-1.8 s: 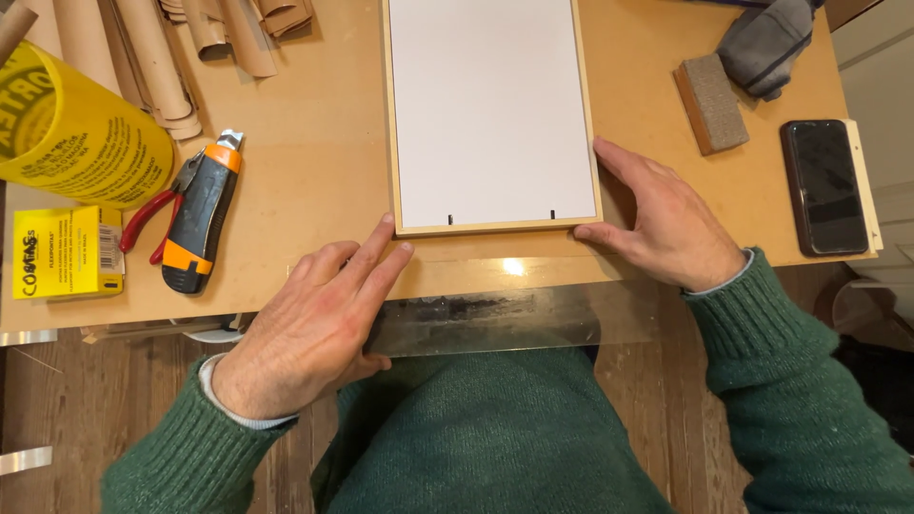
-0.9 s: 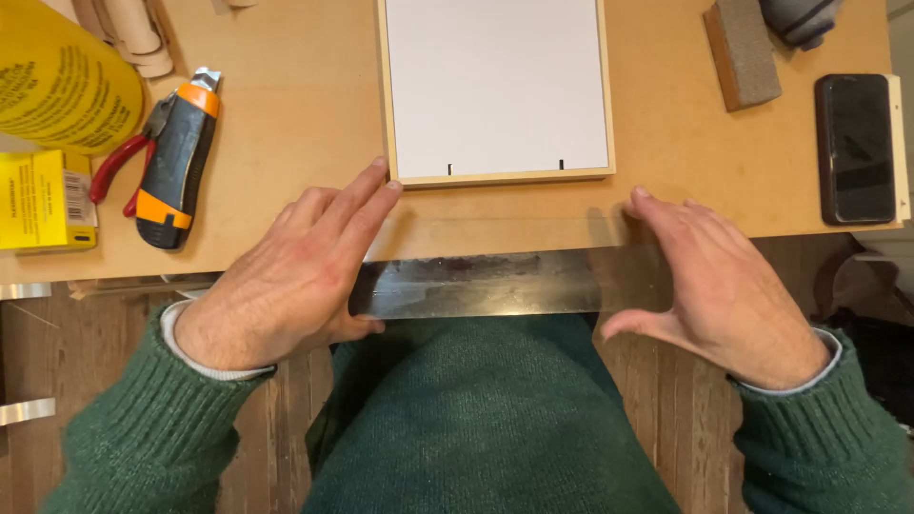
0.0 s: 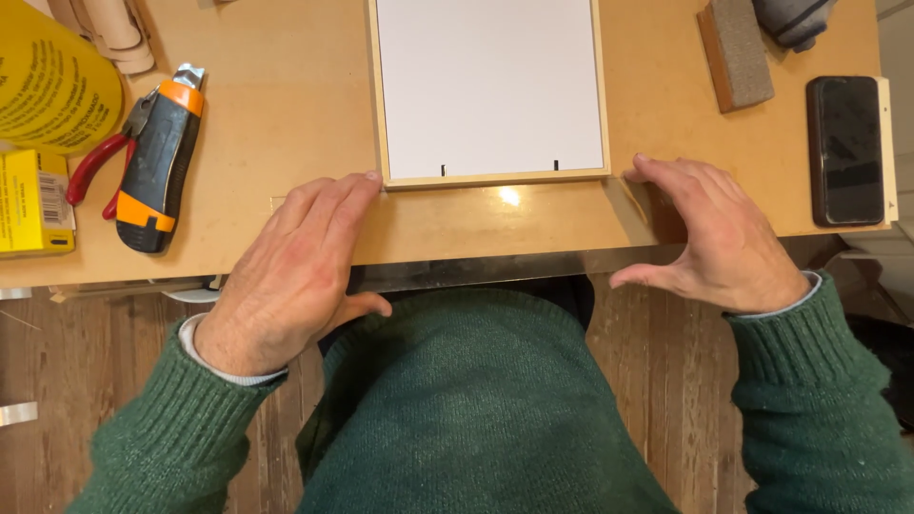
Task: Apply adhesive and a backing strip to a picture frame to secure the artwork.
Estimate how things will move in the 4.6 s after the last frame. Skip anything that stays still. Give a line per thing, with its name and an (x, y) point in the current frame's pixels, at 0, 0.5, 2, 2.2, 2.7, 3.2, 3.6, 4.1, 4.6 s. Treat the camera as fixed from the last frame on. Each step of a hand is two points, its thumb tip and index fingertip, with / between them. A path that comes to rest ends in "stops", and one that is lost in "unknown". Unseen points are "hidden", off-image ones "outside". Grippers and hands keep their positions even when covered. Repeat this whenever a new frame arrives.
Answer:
wooden picture frame with white backing: (488, 34) (488, 34) (480, 39) (481, 31) (492, 51) (529, 90) (542, 130) (559, 98) (484, 82)
left hand: (379, 320)/(372, 172) (378, 301)/(365, 162) (439, 280)/(361, 150) (439, 272)/(370, 154) (453, 301)/(376, 183) (425, 335)/(370, 225) (394, 288)/(375, 207) (430, 254)/(458, 221) (423, 221)/(443, 198)
right hand: (618, 293)/(641, 161) (616, 285)/(643, 154) (587, 237)/(626, 149) (593, 220)/(626, 151) (617, 236)/(648, 175) (694, 238)/(678, 201) (701, 261)/(678, 217) (793, 3)/outside outside

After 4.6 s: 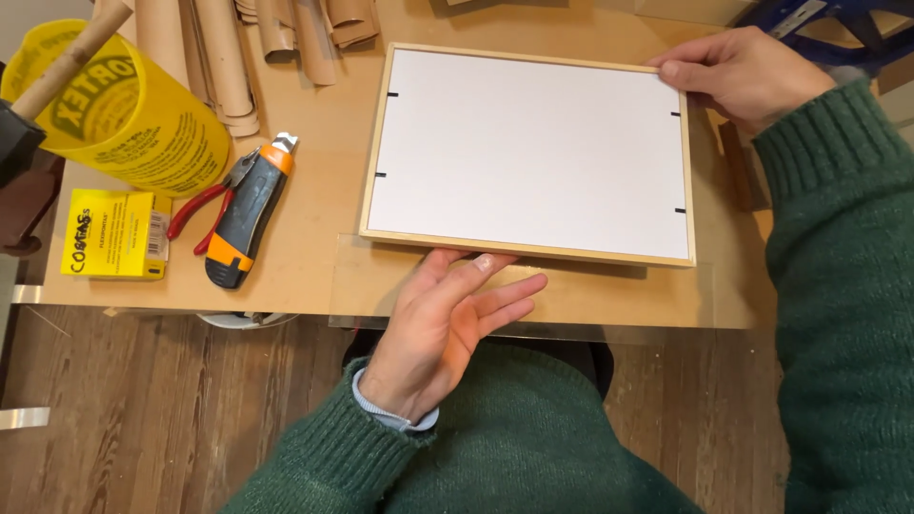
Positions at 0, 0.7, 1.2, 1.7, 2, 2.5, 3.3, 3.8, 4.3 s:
wooden picture frame with white backing: (531, 151) (539, 134) (531, 136) (531, 136) (531, 136) (531, 136) (536, 132) (539, 121) (535, 129)
clear glass strip: (557, 293) (557, 293) (557, 293) (528, 283) (523, 276) (525, 275) (534, 278) (537, 266) (531, 261)
left hand: (482, 258)/(496, 241) (497, 238)/(511, 246) (491, 249)/(511, 227) (382, 347)/(370, 214) (380, 325)/(366, 206) (385, 337)/(377, 206) (402, 332)/(389, 204) (396, 329)/(383, 206) (382, 321)/(346, 211)
right hand: (669, 70)/(658, 67) (674, 103)/(692, 99) (684, 366)/(705, 249) (675, 348)/(696, 248) (676, 346)/(697, 247) (678, 346)/(697, 241) (659, 339)/(684, 240) (662, 335)/(689, 241) (657, 215)/(681, 162)

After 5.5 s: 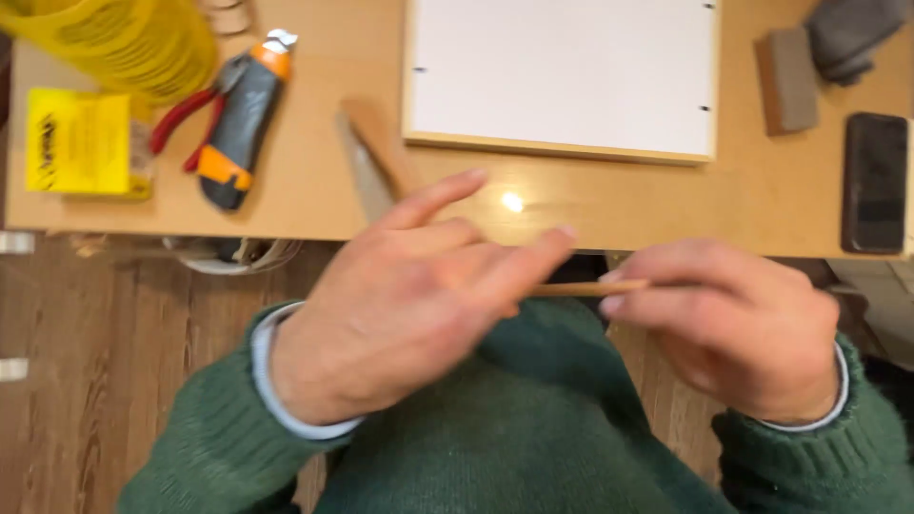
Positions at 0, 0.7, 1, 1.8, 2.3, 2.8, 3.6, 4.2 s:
brown gummed paper tape strip: (550, 290) (562, 264) (558, 269) (558, 265) (568, 232) (559, 222) (566, 220) (490, 217)
left hand: (503, 301)/(566, 232) (406, 265)/(419, 253) (392, 258)/(395, 267) (406, 249)/(399, 212) (406, 239)/(435, 223) (414, 253)/(442, 226) (418, 253)/(445, 222) (323, 292)/(337, 268)
right hand: (633, 337)/(619, 314) (708, 282)/(712, 276) (702, 281)/(710, 289) (713, 279)/(725, 242) (721, 256)/(700, 240) (719, 243)/(696, 237) (726, 214)/(705, 213) unknown

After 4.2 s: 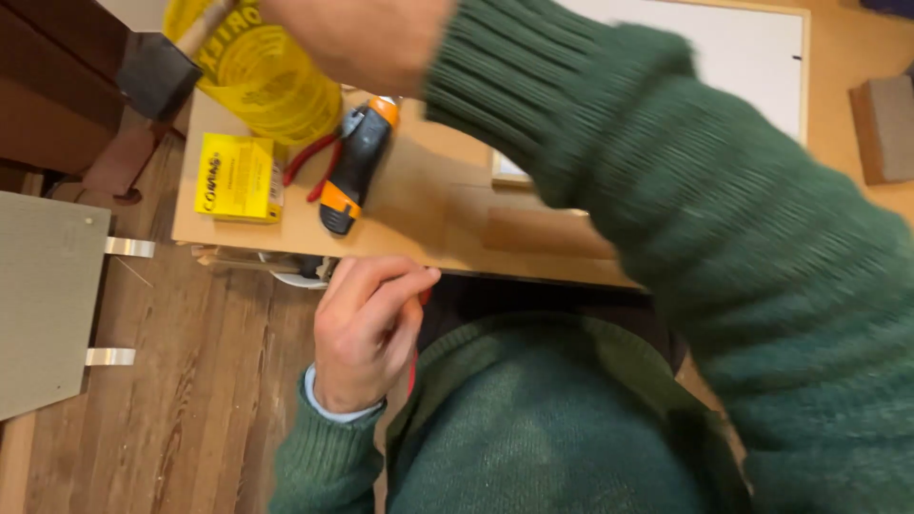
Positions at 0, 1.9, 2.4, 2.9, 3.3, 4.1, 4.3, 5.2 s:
brown gummed paper tape strip: (571, 236) (571, 236) (613, 251) (636, 250) (574, 244) (618, 258) stops
black foam brush with wooden handle: hidden hidden (613, 230) (881, 276) (662, 230) outside (815, 263) (897, 276)
left hand: (411, 292)/(428, 272) (263, 143)/(252, 109) (502, 271)/(526, 237) (504, 264)/(526, 242) (500, 268)/(529, 248) (501, 260)/(524, 250) (509, 251)/(529, 245) (433, 225)/(432, 224)

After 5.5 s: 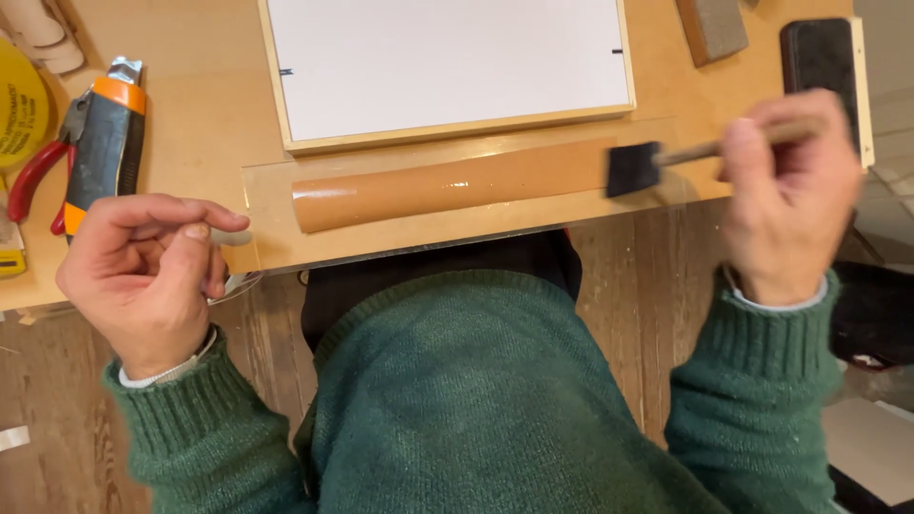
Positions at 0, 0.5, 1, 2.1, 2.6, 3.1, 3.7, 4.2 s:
black foam brush with wooden handle: (693, 153) (600, 155) (376, 194) (330, 179) (388, 168) (399, 189) (712, 145) (740, 166)
left hand: (195, 217)/(184, 208) (167, 220)/(158, 223) (159, 235)/(153, 235) (154, 232)/(148, 232) (150, 231)/(136, 226) (145, 231)/(134, 228) (155, 225)/(142, 223) (157, 226)/(138, 214)
right hand: (743, 121)/(749, 135) (659, 127)/(665, 141) (442, 155)/(461, 153) (398, 159)/(412, 151) (449, 141)/(468, 139) (450, 168)/(470, 165) (787, 173)/(769, 178) (787, 154)/(799, 167)

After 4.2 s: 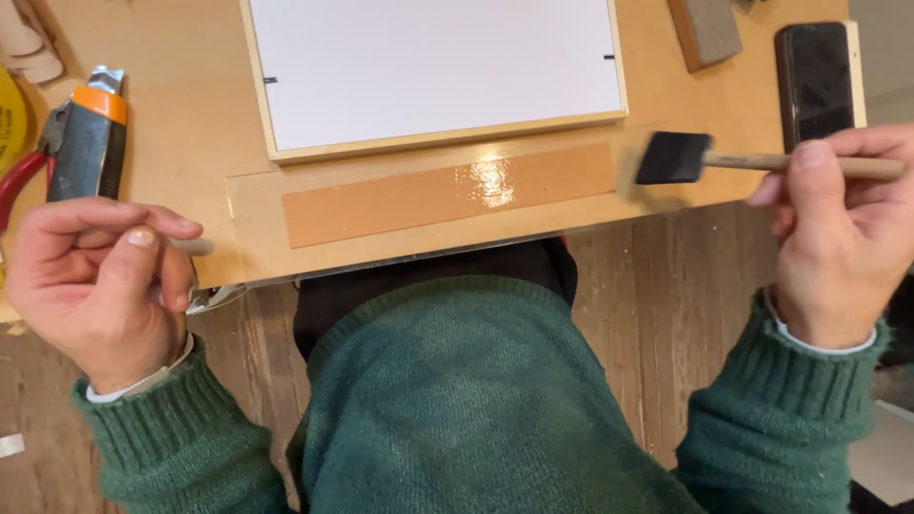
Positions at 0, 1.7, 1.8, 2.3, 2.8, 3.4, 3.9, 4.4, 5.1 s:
brown gummed paper tape strip: (451, 194) (451, 194) (451, 194) (451, 194) (451, 194) (451, 194) (451, 194) (431, 183) (429, 189)
black foam brush with wooden handle: (745, 161) hidden hidden hidden outside outside hidden hidden hidden
yellow plastic cup with black print: (10, 121) outside outside outside outside outside stops
left hand: (138, 225)/(117, 213) outside outside outside outside outside (173, 215)/(151, 198) (190, 233)/(173, 206) (218, 215)/(194, 190)

